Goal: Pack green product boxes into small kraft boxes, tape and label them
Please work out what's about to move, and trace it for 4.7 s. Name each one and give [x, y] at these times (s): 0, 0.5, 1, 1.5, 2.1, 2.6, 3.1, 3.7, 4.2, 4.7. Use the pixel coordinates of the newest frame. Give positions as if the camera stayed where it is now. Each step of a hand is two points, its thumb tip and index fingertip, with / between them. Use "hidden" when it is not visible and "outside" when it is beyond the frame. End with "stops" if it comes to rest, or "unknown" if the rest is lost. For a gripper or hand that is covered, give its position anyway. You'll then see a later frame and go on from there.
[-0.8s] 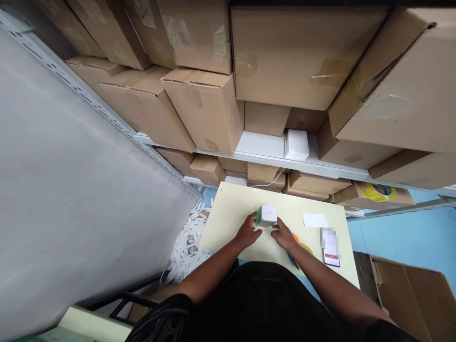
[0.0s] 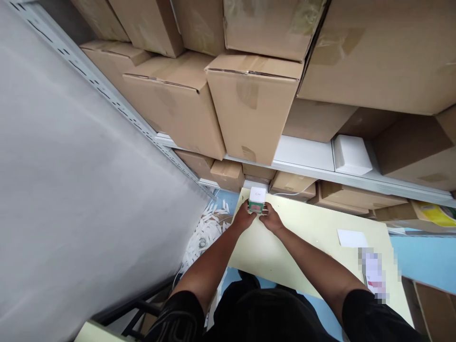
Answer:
left hand: [255, 213]/[253, 201] [254, 213]/[250, 198] [252, 214]/[247, 200] [243, 230]/[238, 219] [245, 311]/[236, 299] outside outside unknown
right hand: [261, 217]/[261, 203] [260, 215]/[262, 204] [265, 217]/[266, 204] [269, 231]/[271, 219] [271, 274]/[265, 258] outside/[222, 338] outside unknown

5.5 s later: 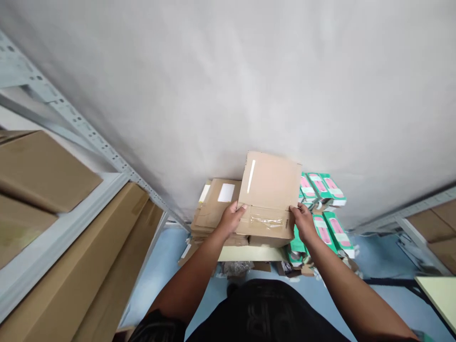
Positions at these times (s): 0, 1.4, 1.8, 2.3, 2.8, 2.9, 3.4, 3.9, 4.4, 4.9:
small kraft cardboard box: [268, 195] outside outside outside outside outside outside outside outside outside
left hand: [247, 205]/[249, 202] outside outside outside outside outside outside outside outside outside
right hand: [291, 206]/[291, 204] outside outside outside outside outside outside outside outside outside

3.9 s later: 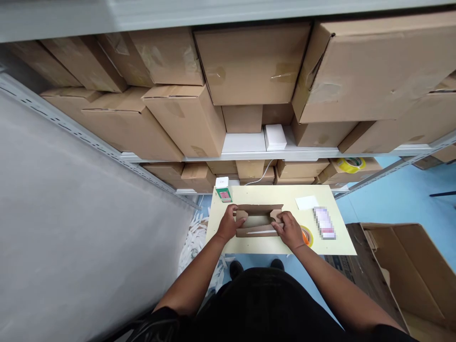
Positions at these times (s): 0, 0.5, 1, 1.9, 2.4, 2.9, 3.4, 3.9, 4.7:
small kraft cardboard box: [258, 220] [259, 223] [260, 224] [264, 224] [265, 223] [263, 225] [260, 230] stops
orange and blue tape dispenser: [305, 235] [305, 235] [305, 235] [305, 235] [298, 229] [299, 217] [269, 221] stops
left hand: [245, 218]/[238, 209] [241, 212]/[239, 214] [240, 223]/[244, 217] [249, 221]/[252, 222] [251, 223]/[255, 223] [253, 226]/[257, 225] [244, 218]/[251, 220] [247, 214]/[249, 219] [227, 222]/[230, 223]
right hand: [273, 221]/[276, 219] [273, 217]/[281, 211] [277, 220]/[279, 216] [299, 232]/[300, 233] [293, 237]/[295, 237] [304, 216]/[304, 224] [269, 219]/[282, 224] [264, 220]/[277, 224] [263, 221]/[277, 224]

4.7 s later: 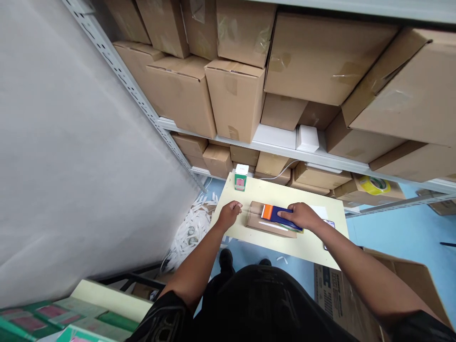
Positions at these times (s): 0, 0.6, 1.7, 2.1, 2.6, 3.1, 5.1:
small kraft cardboard box: [271, 221] [271, 220] [276, 214] [279, 213] [279, 213] [279, 213] [268, 217]
orange and blue tape dispenser: [281, 217] [279, 214] [310, 215] [337, 225] [319, 225] hidden [307, 230]
left hand: [240, 206]/[242, 208] [247, 208]/[247, 205] [261, 226]/[264, 200] stops
right hand: [277, 212]/[289, 219] [275, 209]/[288, 218] [304, 210]/[316, 220] [330, 220]/[341, 231] [308, 219]/[321, 227] unknown

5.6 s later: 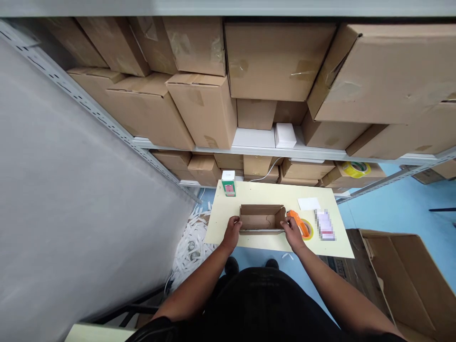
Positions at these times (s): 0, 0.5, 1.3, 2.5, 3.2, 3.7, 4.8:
small kraft cardboard box: [262, 219] [260, 218] [244, 225] outside outside hidden outside
left hand: [240, 221]/[240, 219] [238, 218]/[240, 215] [215, 238]/[218, 233] unknown
right hand: [282, 221]/[284, 222] [281, 220]/[280, 219] [264, 211]/[263, 213] outside outside unknown

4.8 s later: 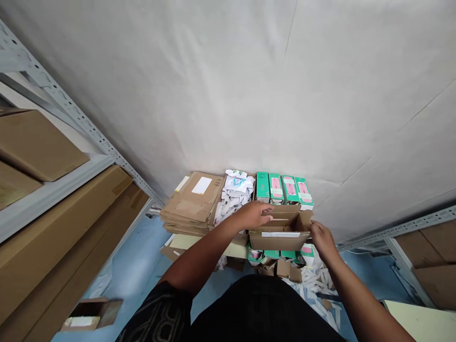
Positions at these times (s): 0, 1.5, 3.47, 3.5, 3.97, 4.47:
small kraft cardboard box: [280, 229] [408, 317] outside stops
small white packet: hidden [395, 310] outside outside outside hidden
left hand: [272, 218]/[276, 209] [386, 284]/[371, 275] outside outside outside outside
right hand: [309, 225]/[303, 225] outside unknown

